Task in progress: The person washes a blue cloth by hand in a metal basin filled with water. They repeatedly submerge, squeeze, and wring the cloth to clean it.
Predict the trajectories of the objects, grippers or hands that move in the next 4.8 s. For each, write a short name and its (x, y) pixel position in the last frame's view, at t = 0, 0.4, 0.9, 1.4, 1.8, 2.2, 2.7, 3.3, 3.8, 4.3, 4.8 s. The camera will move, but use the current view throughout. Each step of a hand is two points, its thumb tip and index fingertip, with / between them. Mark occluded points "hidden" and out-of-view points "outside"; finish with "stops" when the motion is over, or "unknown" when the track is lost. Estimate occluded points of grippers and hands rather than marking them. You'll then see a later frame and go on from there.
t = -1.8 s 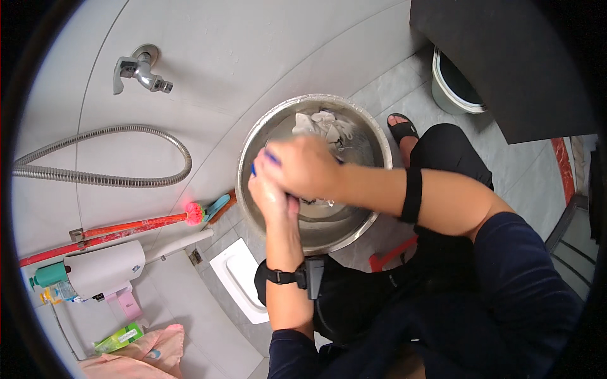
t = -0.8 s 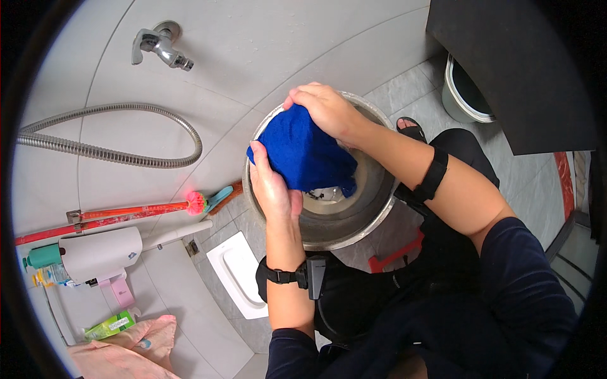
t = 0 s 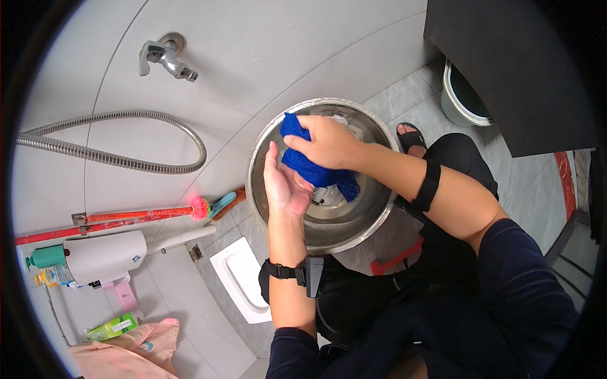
blue cloth: (313, 169) (298, 163) (299, 158) (313, 175) (328, 172) (309, 151) (292, 170) (314, 183) (318, 187) (304, 173) (310, 154)
left hand: (270, 142)/(308, 140) (273, 141)/(304, 139) (267, 159)/(286, 156) (255, 156)/(277, 144) (289, 150)/(310, 142) (283, 151)/(307, 141) (271, 159)/(287, 154) (281, 157)/(299, 147) (288, 154)/(308, 145) (256, 154)/(273, 148) (261, 146)/(277, 139)
right hand: (289, 139)/(296, 137) (288, 185)/(308, 176) (281, 179)/(296, 179) (281, 157)/(288, 146) (292, 129)/(307, 126) (278, 195)/(290, 181) (284, 179)/(289, 160) (288, 148)/(301, 148) (287, 154)/(295, 144) (297, 157)/(283, 142) (298, 134)/(277, 127)

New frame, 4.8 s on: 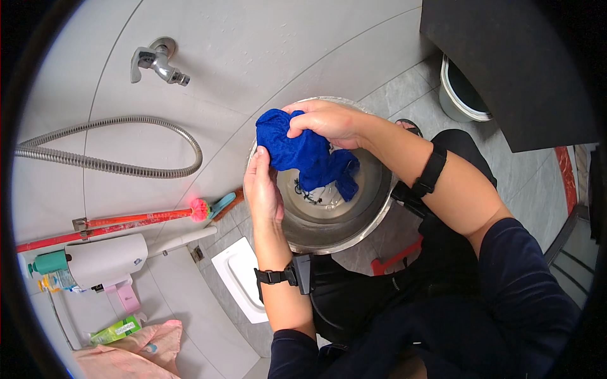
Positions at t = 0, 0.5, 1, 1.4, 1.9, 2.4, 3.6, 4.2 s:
blue cloth: (305, 154) (291, 156) (288, 156) (288, 150) (304, 163) (303, 162) (318, 179) (321, 190)
left hand: (256, 147)/(271, 139) (235, 156)/(244, 143) (230, 157)/(236, 140) (228, 159)/(232, 144) (248, 146)/(274, 132) (251, 148)/(260, 137) (269, 155)/(293, 145) (267, 155)/(294, 146)
right hand: (292, 135)/(271, 128) (297, 142)/(276, 132) (297, 138)/(288, 129) (289, 103)/(282, 105) (276, 129)/(266, 135) (279, 139)/(277, 142) (273, 146)/(288, 148) (267, 151)/(281, 148)

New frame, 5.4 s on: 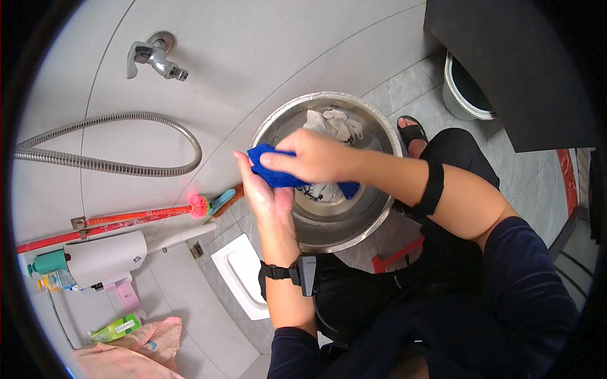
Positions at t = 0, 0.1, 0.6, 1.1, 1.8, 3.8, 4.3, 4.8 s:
blue cloth: (285, 173) (285, 158) (316, 177) (304, 161) (312, 166) (296, 164) (312, 154) (315, 154)
left hand: (235, 154)/(261, 145) (244, 152)/(271, 149) (273, 149)/(296, 142) (248, 152)/(268, 136) (261, 148)/(263, 123) (251, 156)/(261, 147) (270, 147)/(297, 139) (267, 154)/(287, 149)
right hand: (266, 166)/(286, 173) (269, 179)/(292, 177) (277, 151)/(295, 152) (275, 118)/(279, 132) (273, 138)/(277, 134) (290, 156)/(290, 148) (278, 206)/(291, 191) (271, 175)/(287, 176)

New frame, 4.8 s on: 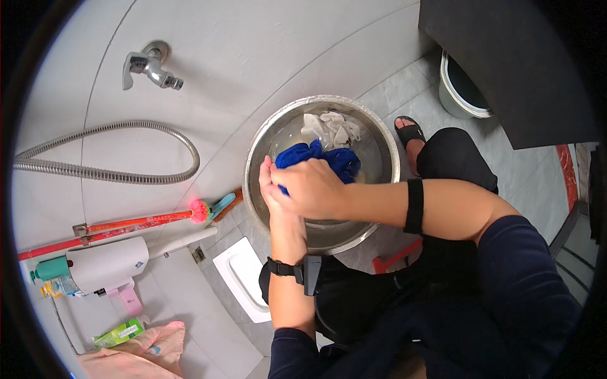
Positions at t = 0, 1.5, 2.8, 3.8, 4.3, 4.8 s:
blue cloth: (315, 156) (309, 170) (325, 165) (318, 163) (307, 166) (318, 155)
left hand: (268, 156)/(287, 151) (283, 153)/(297, 150) (273, 161)/(291, 156) (264, 169)/(279, 165) (275, 153)/(292, 148) (278, 152)/(302, 147)
right hand: (272, 178)/(287, 178) (287, 175)/(297, 171) (273, 172)/(287, 170) (267, 194)/(278, 185) (272, 139)/(289, 149) (279, 127)/(295, 129)

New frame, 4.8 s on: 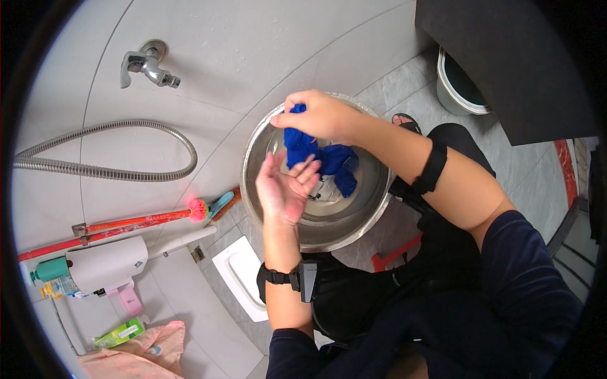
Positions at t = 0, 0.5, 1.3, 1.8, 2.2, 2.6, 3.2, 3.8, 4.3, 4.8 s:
blue cloth: (311, 153) (316, 172) (303, 168) (317, 172) (307, 172) (317, 161) (322, 168) (317, 166) (301, 162) (314, 150)
left hand: (272, 152)/(296, 147) (286, 150)/(303, 143) (270, 157)/(288, 145) (289, 147)/(311, 135) (277, 153)/(300, 142) (272, 151)/(297, 142) (286, 160)/(293, 164) (303, 170)/(290, 162) (306, 153)/(318, 156) (283, 143)/(303, 143)
right hand: (272, 127)/(288, 128) (280, 154)/(292, 153) (283, 151)/(288, 138) (283, 142)/(300, 143) (280, 145)/(292, 148) (285, 208)/(292, 198) (319, 152)/(329, 141) (352, 172)/(328, 143) (323, 171)/(324, 168) (280, 191)/(297, 188)

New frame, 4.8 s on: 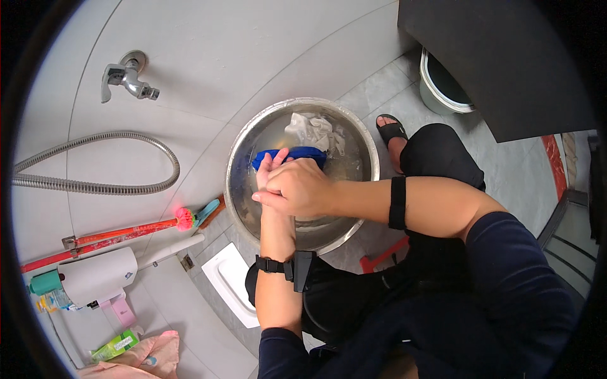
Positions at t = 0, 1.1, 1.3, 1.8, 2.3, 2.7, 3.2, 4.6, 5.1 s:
blue cloth: (296, 156) (285, 165) (276, 163) (265, 174) (279, 187) (287, 173) (282, 164) (277, 173) (278, 157)
left hand: (266, 150)/(285, 149) (253, 153)/(269, 144) (232, 160)/(244, 143) (231, 154)/(256, 149) (248, 154)/(266, 150) (257, 155)/(269, 151) (246, 165)/(260, 148) (248, 158)/(269, 154) (244, 160)/(261, 157)
right hand: (263, 199)/(280, 196) (262, 146)/(262, 128) (261, 151)/(263, 129) (251, 175)/(263, 169) (254, 160)/(273, 164) (254, 142)/(275, 148) (253, 149)/(251, 152) (248, 175)/(269, 170) (249, 181)/(265, 177)

